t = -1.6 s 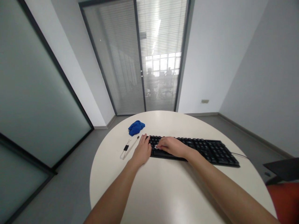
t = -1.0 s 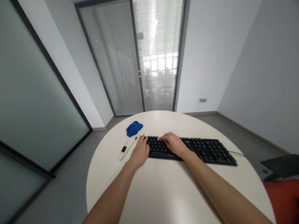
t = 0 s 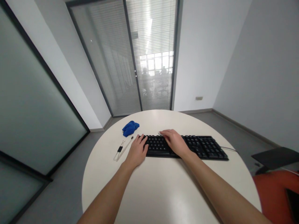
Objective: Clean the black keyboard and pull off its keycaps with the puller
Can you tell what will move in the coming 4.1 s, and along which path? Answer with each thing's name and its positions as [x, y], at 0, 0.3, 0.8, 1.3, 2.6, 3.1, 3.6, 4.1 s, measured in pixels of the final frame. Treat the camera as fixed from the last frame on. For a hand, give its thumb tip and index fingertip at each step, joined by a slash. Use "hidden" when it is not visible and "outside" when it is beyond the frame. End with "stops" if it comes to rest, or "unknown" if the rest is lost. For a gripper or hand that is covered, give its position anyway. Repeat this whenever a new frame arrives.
small white cleaning wipe: [161, 133] [163, 136] [161, 135] [161, 137] [156, 148] [166, 135] [161, 142] [160, 146]
left hand: [147, 144]/[148, 137] [154, 151]/[154, 140] [155, 152]/[154, 140] stops
right hand: [164, 137]/[158, 135] [166, 138]/[162, 135] [164, 136]/[161, 134] [165, 139]/[160, 137] [164, 149]/[156, 149] [171, 137]/[165, 133] [169, 145]/[161, 142] [168, 150]/[159, 148]

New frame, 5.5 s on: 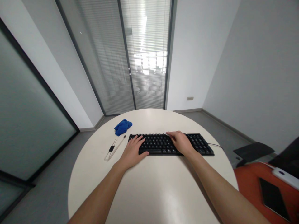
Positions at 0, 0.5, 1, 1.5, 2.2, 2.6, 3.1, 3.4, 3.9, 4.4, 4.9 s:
small white cleaning wipe: [167, 134] [167, 134] [156, 139] [148, 149] [173, 133] [171, 134] [167, 134] [157, 138] [149, 147] [167, 133] [179, 132]
right hand: [171, 136]/[166, 133] [171, 137]/[165, 134] [162, 142]/[156, 141] [156, 150]/[148, 150] [175, 135]/[171, 133] [174, 136]/[170, 134] [170, 136]/[167, 133] [162, 141]/[157, 140] [153, 150]/[148, 151] [171, 137]/[166, 134] [183, 134]/[180, 131]

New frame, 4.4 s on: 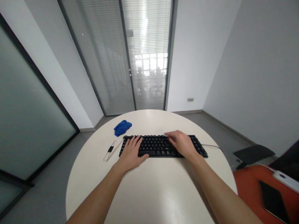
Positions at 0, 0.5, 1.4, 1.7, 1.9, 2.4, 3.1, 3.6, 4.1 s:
small white cleaning wipe: [166, 134] [178, 133] [175, 134] [176, 134] [176, 134] [179, 133] [157, 140] [159, 137] [165, 137]
right hand: [170, 138]/[165, 135] [182, 136]/[179, 133] [180, 137]/[176, 134] [180, 137]/[176, 134] [179, 137]/[176, 134] [180, 135]/[179, 131] [163, 143]/[158, 142] [166, 141]/[161, 138] [170, 141]/[166, 138]

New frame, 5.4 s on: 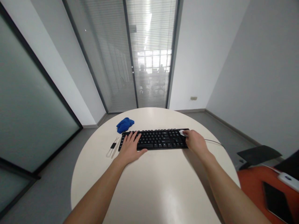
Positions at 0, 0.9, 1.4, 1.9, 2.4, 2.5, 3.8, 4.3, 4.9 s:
small white cleaning wipe: [182, 133] [175, 138] [165, 142] [152, 144] [167, 143] [171, 142] [191, 133] [186, 130] [177, 130]
right hand: [189, 137]/[183, 132] [180, 142]/[177, 139] [169, 145]/[165, 142] [160, 149]/[151, 146] [172, 145]/[169, 145] [176, 143]/[174, 143] [195, 136]/[193, 135] [190, 131]/[186, 129] [182, 133]/[177, 131]

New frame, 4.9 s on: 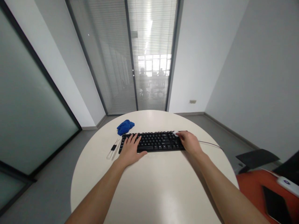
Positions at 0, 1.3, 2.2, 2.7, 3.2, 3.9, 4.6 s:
small white cleaning wipe: [176, 133] [189, 139] [184, 139] [179, 143] [170, 142] [162, 141] [171, 133]
right hand: [181, 136]/[176, 134] [196, 141]/[191, 139] [191, 141]/[185, 140] [184, 146]/[182, 145] [174, 146]/[172, 145] [169, 144]/[162, 142] [175, 136]/[170, 134]

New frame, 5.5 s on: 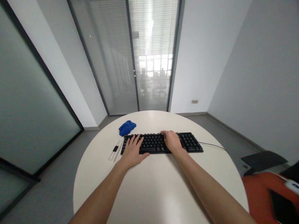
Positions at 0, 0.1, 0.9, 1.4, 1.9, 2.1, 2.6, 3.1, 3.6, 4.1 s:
small white cleaning wipe: [162, 133] [159, 134] [156, 145] [159, 144] [159, 144] [159, 144] [159, 146] [159, 145] [154, 147] [160, 150]
right hand: [165, 134]/[161, 133] [162, 135]/[158, 134] [162, 148]/[155, 148] [166, 146]/[159, 146] [167, 146]/[160, 145] [167, 146]/[159, 145] [167, 147]/[160, 148] [167, 147]/[159, 146] [161, 148]/[153, 147] [167, 150]/[159, 152]

